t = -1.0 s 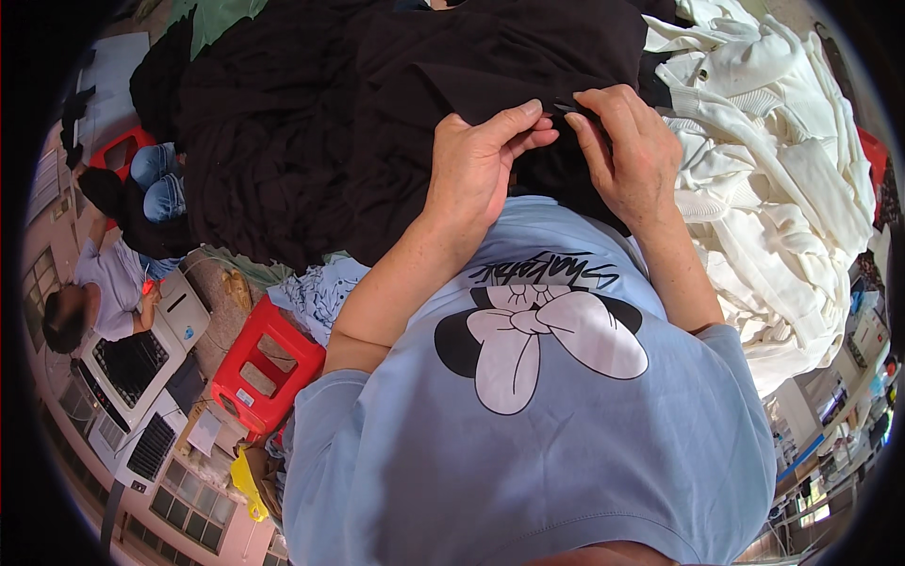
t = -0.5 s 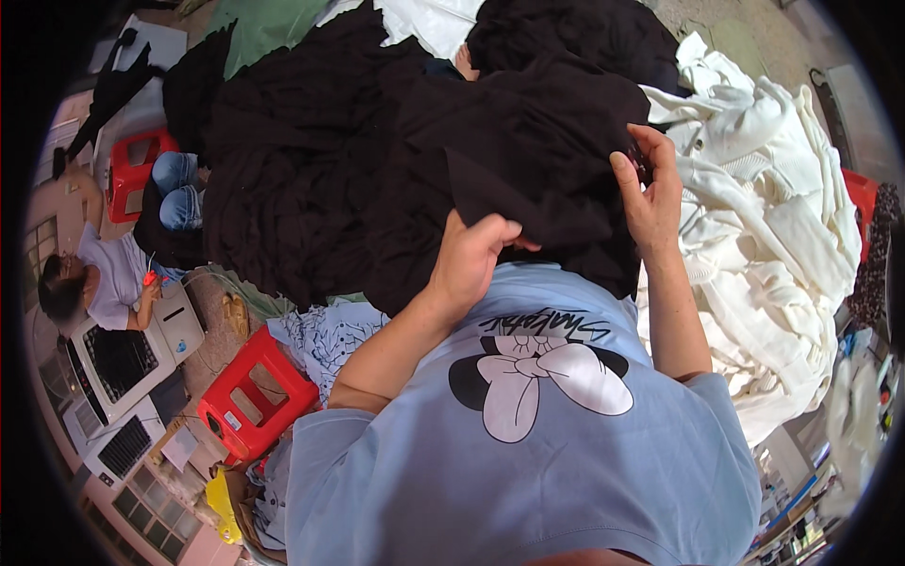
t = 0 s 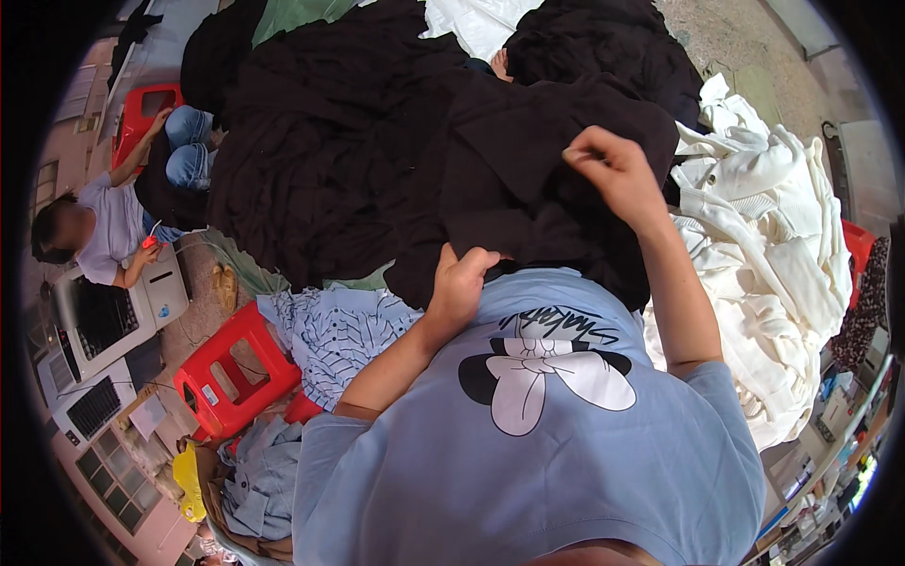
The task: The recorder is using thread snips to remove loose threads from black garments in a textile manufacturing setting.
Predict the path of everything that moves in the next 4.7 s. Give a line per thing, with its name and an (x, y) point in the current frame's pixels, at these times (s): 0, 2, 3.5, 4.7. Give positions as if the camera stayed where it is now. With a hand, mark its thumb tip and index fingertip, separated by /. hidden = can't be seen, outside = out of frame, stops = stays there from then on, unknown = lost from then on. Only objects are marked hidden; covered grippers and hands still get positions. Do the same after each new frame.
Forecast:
black garment: hidden (521, 172) (652, 210) (552, 250)
right hand: (564, 157)/(571, 155) (634, 186)/(627, 178) (815, 286)/(823, 268) unknown

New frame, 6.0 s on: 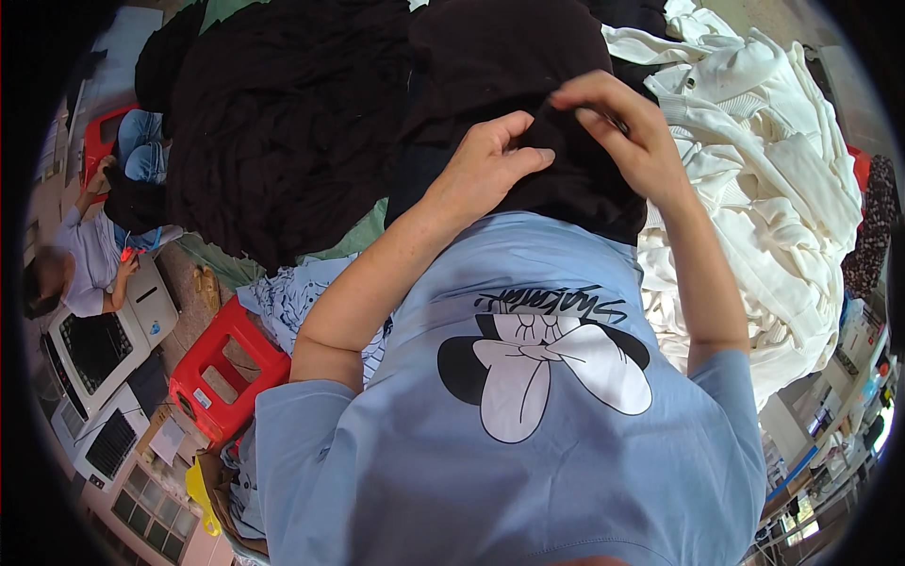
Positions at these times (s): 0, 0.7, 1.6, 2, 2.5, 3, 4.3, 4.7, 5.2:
black thread snips: hidden (599, 60) outside (550, 91) (528, 111) (536, 89) (579, 59) (603, 63) (551, 77)
black garment: (523, 92) (532, 110) (428, 68) (484, 44) (487, 46) (492, 38) (486, 36) (489, 34) (497, 30)
left hand: (547, 164)/(551, 149) (483, 176)/(489, 135) (165, 127)/(156, 84) (494, 123)/(496, 114) (475, 88)/(481, 96) (493, 81)/(503, 77) (453, 72)/(452, 81) (469, 65)/(508, 82) (482, 73)/(490, 74)
right hand: (584, 114)/(568, 100) (595, 84)/(594, 81) outside (555, 86)/(538, 68) (527, 112)/(524, 84) (535, 97)/(542, 73) (546, 60)/(547, 59) (576, 70)/(574, 70) (546, 87)/(558, 60)

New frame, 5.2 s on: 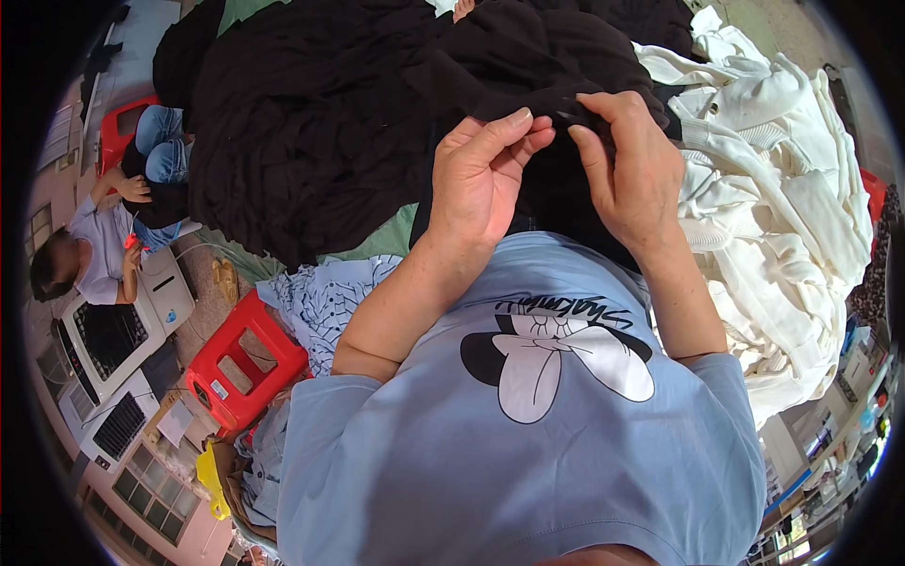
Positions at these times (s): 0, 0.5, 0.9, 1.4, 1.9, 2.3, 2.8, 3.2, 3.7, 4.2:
black thread snips: (581, 120) (565, 117) (564, 117) (583, 102) (617, 92) (581, 117) (566, 129) (575, 127) (598, 119) (616, 116)
right hand: (575, 130)/(589, 105) (561, 128)/(573, 109) (562, 127)/(573, 110) (574, 115)/(582, 94) (595, 89)/(588, 86) (578, 126)/(586, 109) (574, 135)/(585, 123) (573, 133)/(585, 118) (579, 124)/(588, 97) (584, 109)/(584, 100)

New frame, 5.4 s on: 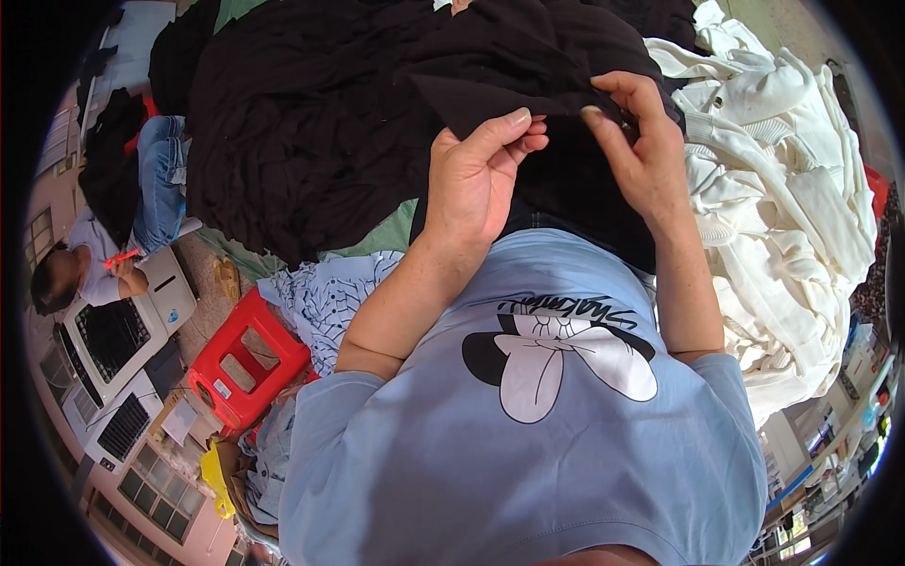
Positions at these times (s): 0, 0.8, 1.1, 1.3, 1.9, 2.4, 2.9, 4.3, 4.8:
black thread snips: (619, 112) (572, 118) (571, 116) (572, 113) (572, 117) (600, 117) (613, 134) (523, 164) (662, 130)
black garment: (530, 64) (537, 64) (543, 63) (544, 62) (542, 64) (542, 65) (540, 67) (535, 71) (338, 22)
left hand: (513, 111)/(526, 113) (530, 117)/(530, 98) (535, 118)/(537, 100) (538, 119)/(537, 99) (537, 117)/(540, 103) (539, 122)/(540, 101) (533, 126)/(540, 120) (455, 117)/(474, 106) unknown
right hand: (590, 109)/(603, 91) (573, 132)/(582, 111) (575, 130)/(584, 111) (576, 129)/(584, 111) (578, 131)/(584, 115) (586, 126)/(592, 110) (588, 131)/(601, 121) (539, 166)/(506, 147) (640, 116)/(627, 99)

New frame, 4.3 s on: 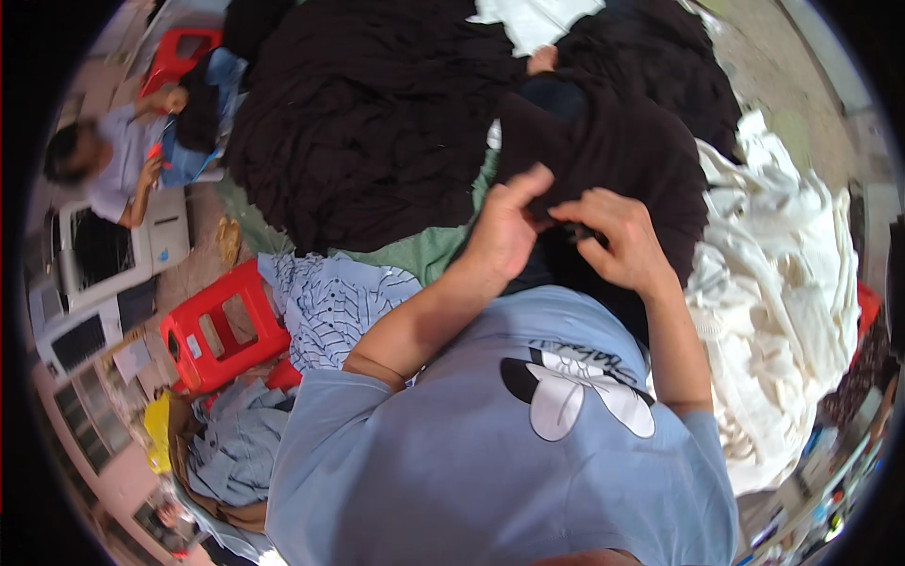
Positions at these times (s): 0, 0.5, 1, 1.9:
black thread snips: (580, 233) (698, 239) hidden hidden
black garment: (615, 158) (464, 43) (226, 16) hidden
right hand: (591, 239)/(571, 215) (685, 222)/(680, 206) (708, 212)/(707, 204) (609, 122)/(614, 85)

